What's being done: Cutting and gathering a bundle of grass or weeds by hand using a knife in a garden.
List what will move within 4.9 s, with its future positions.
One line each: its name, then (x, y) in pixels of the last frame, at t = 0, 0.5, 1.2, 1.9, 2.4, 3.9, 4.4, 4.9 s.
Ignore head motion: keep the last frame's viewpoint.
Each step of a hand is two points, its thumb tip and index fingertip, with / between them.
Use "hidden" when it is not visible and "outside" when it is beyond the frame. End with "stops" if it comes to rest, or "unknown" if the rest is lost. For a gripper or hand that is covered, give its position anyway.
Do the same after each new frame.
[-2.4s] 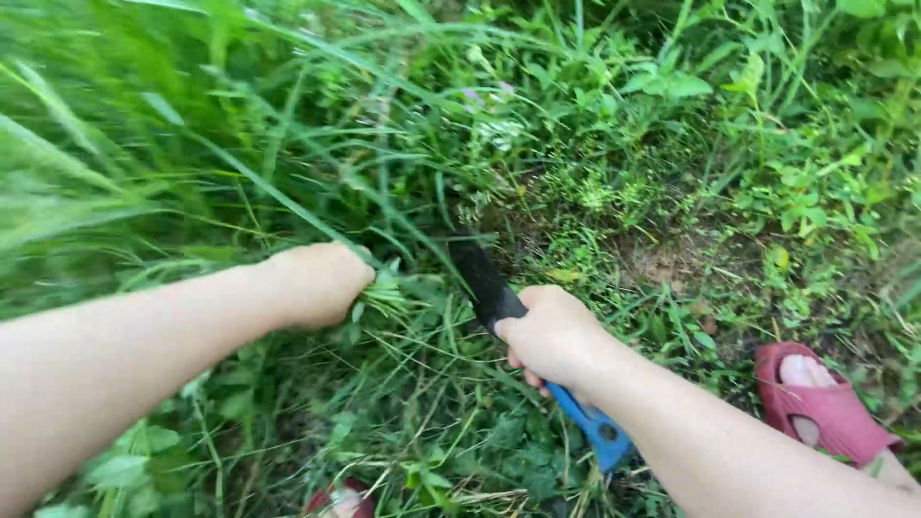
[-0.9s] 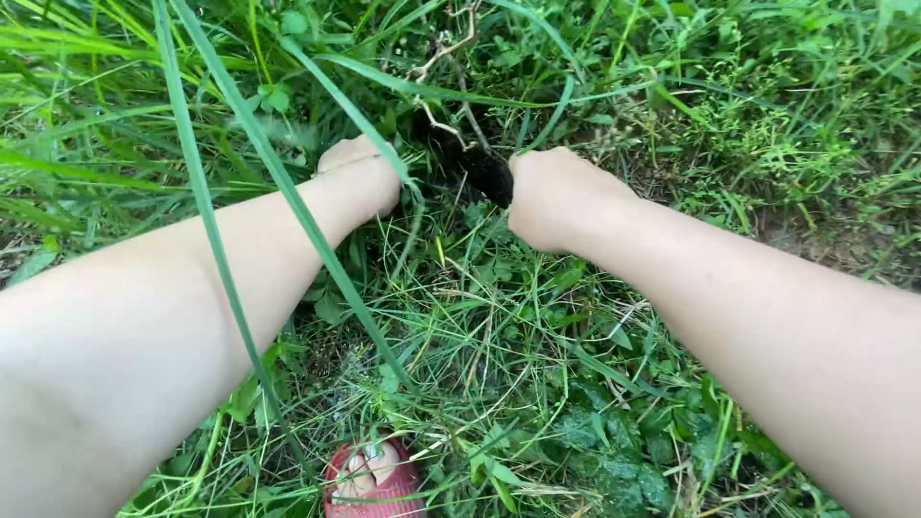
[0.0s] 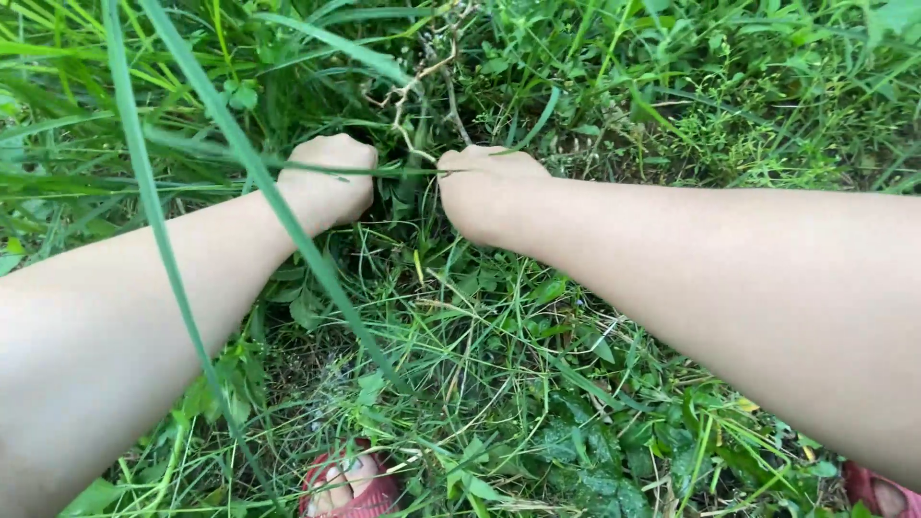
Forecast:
knife with black blade and blue handle: hidden hidden (477, 189) (549, 241) (460, 149) (501, 202) (522, 197) (548, 153)
bundle of cut grass and weeds: (252, 165) (229, 171) (190, 236) (233, 153) (205, 173) outside (105, 241) (217, 64)
left hand: (356, 190)/(358, 184) (350, 197)/(346, 189) (321, 236)/(338, 205) (337, 190)/(332, 173) (322, 193)/(337, 154) (184, 242)/(216, 191) (192, 246)/(232, 185) (336, 93)/(340, 70)
right hand: (475, 203)/(471, 194) (480, 217)/(476, 210) (488, 206)/(493, 202) (515, 226)/(500, 206) (484, 154)/(472, 138) (484, 214)/(499, 226) (513, 205)/(519, 219) (574, 162)/(560, 162)

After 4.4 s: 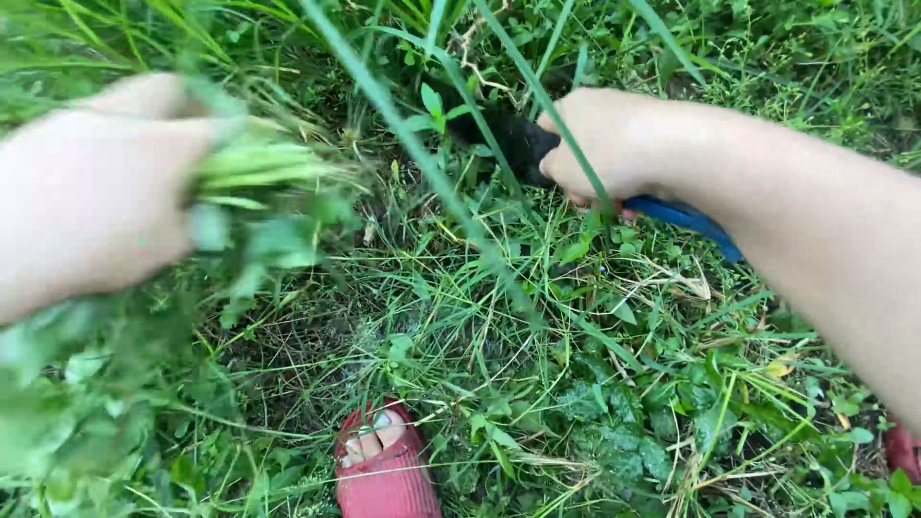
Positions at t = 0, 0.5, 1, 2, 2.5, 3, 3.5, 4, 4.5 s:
knife with black blade and blue handle: (554, 161) (582, 116) (580, 122) (570, 14) outside (396, 19) (409, 56) (442, 65) (471, 108)
bundle of cut grass and weeds: (158, 201) (254, 36) (232, 37) (189, 38) (176, 58) (171, 56) (175, 86) (150, 77) (95, 56)
left hand: (235, 208)/(271, 151) (367, 64)/(371, 41) unknown
right hand: (545, 169)/(551, 184) (609, 124)/(594, 126) (607, 131)/(595, 120) outside outside (430, 5)/outside (424, 48)/(369, 20) (452, 69)/(401, 25) (475, 105)/(436, 54)

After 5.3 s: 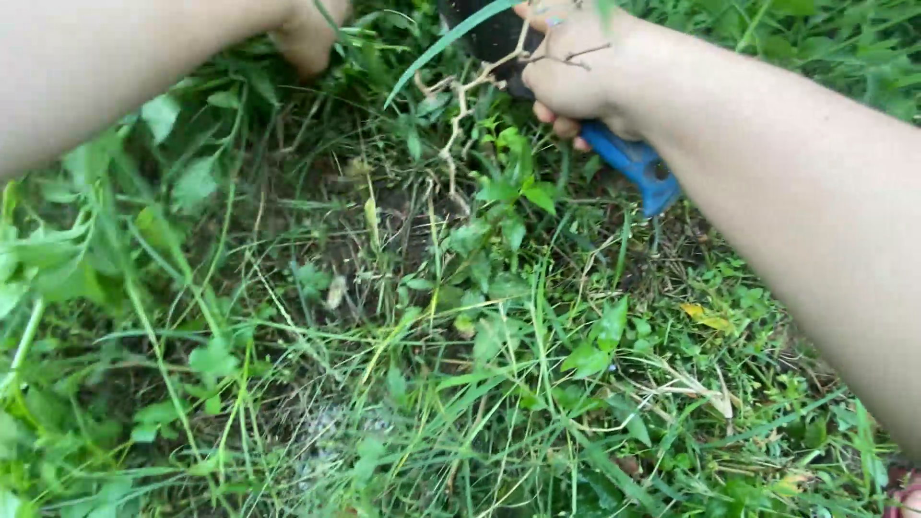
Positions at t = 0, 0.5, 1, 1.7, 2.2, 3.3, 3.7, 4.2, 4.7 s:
knife with black blade and blue handle: (530, 79) (576, 73) (503, 95) (370, 115) hidden (531, 281) (887, 508) stops
bundle of cut grass and weeds: (209, 77) (242, 52) (218, 57) (176, 113) (174, 98) (88, 257) (347, 214) hidden hidden
right hand: (540, 78)/outside (556, 76)/(518, 13) (535, 116)/(463, 60) (412, 109)/(374, 69) (422, 127)/(359, 77) (567, 290)/(537, 195) (708, 354)/(699, 327) outside unknown

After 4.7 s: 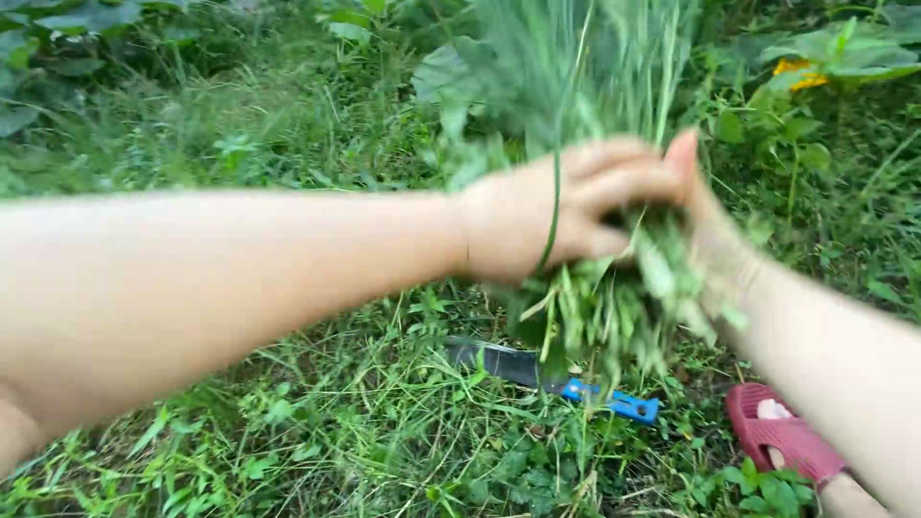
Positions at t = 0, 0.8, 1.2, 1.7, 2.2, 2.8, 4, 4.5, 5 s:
bundle of cut grass and weeds: (597, 180) (605, 296) (621, 254) (613, 284) (594, 285) (575, 298) (563, 283) (529, 260) (521, 260)
left hand: (594, 260)/(645, 242) (607, 267)/(595, 254) (702, 381)/(699, 371) (492, 235)/(433, 138) (606, 324)/(629, 354) (584, 351)/(615, 359) (571, 323)/(589, 327) (511, 273)/(536, 276) (503, 279)/(533, 278)
right hand: (700, 130)/(589, 157) (632, 291)/(570, 327) (632, 293)/(572, 320) (632, 277)/(576, 314) (572, 288)/(563, 354) (624, 319)/(648, 338) (601, 309)/(621, 331) (601, 286)/(601, 304) (606, 288)/(621, 305)

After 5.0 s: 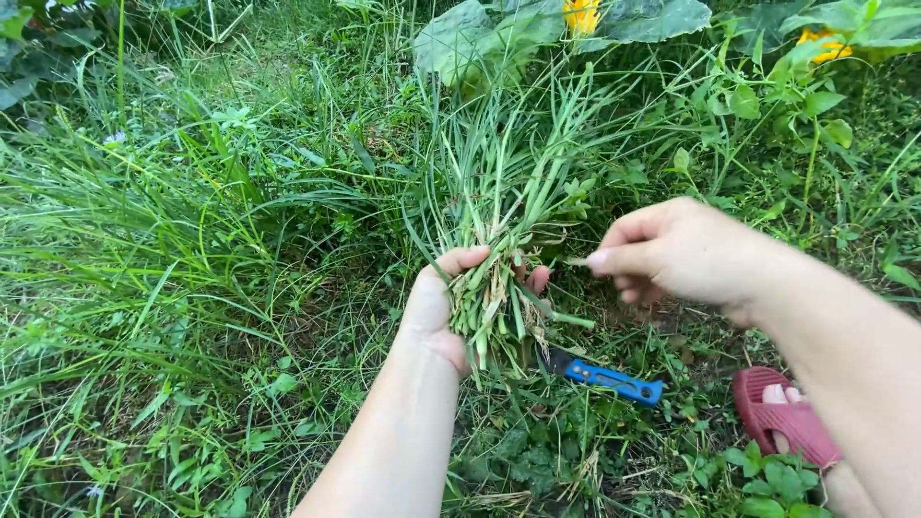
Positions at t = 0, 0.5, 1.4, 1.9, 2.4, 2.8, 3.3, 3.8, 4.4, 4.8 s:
bundle of cut grass and weeds: (501, 230) (528, 199) (618, 240) (619, 222) (600, 247) (632, 240) (625, 249) (625, 251) (626, 242) (621, 240)
left hand: (482, 249)/(514, 249) (542, 294)/(507, 275) (643, 335)/(594, 294) (624, 288)/(608, 295) (515, 169)/(519, 177) (459, 258)/(440, 241) (531, 243)/(539, 253) (492, 220)/(502, 222) (477, 250)/(490, 251) (451, 204)/(456, 217)
right hand: (587, 260)/(602, 278) (575, 254)/(570, 270) (582, 266)/(544, 274) (563, 268)/(548, 277) (565, 286)/(555, 297) (619, 260)/(597, 276) (625, 270)/(597, 289) (627, 266)/(580, 267) (619, 270)/(579, 260) (605, 270)/(571, 275)

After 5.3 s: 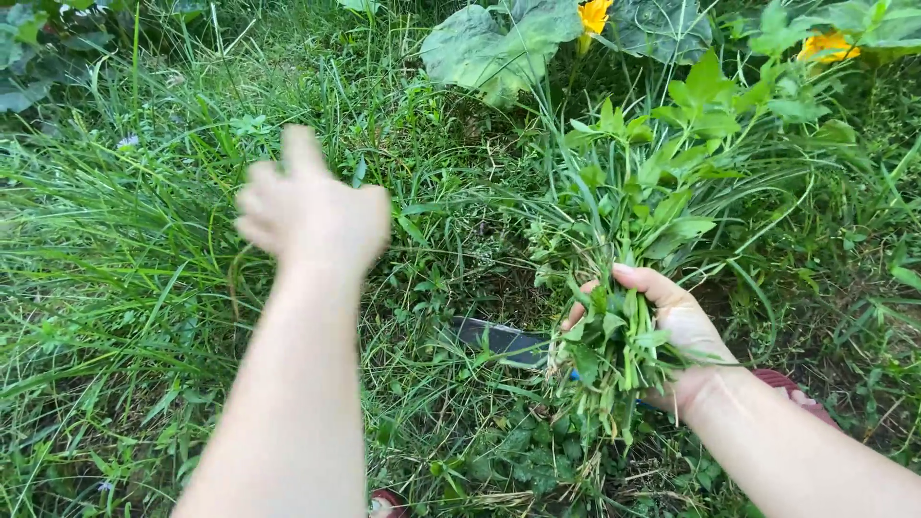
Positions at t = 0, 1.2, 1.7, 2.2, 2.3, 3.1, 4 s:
bundle of cut grass and weeds: (626, 245) (618, 265) (601, 228) (597, 209) (597, 209) (624, 189) (619, 198)
left hand: (356, 197)/(321, 162) (516, 201)/(520, 218) (626, 237)/(582, 251) (535, 176)/(538, 204) (510, 166)/(508, 188) (516, 219)/(512, 175) (528, 150)/(535, 197)
right hand: (620, 269)/(588, 283) (596, 300)/(570, 309) (561, 290)/(553, 305) (557, 244)/(550, 255) (563, 241)/(562, 255) (614, 209)/(588, 216) (619, 226)/(594, 229)

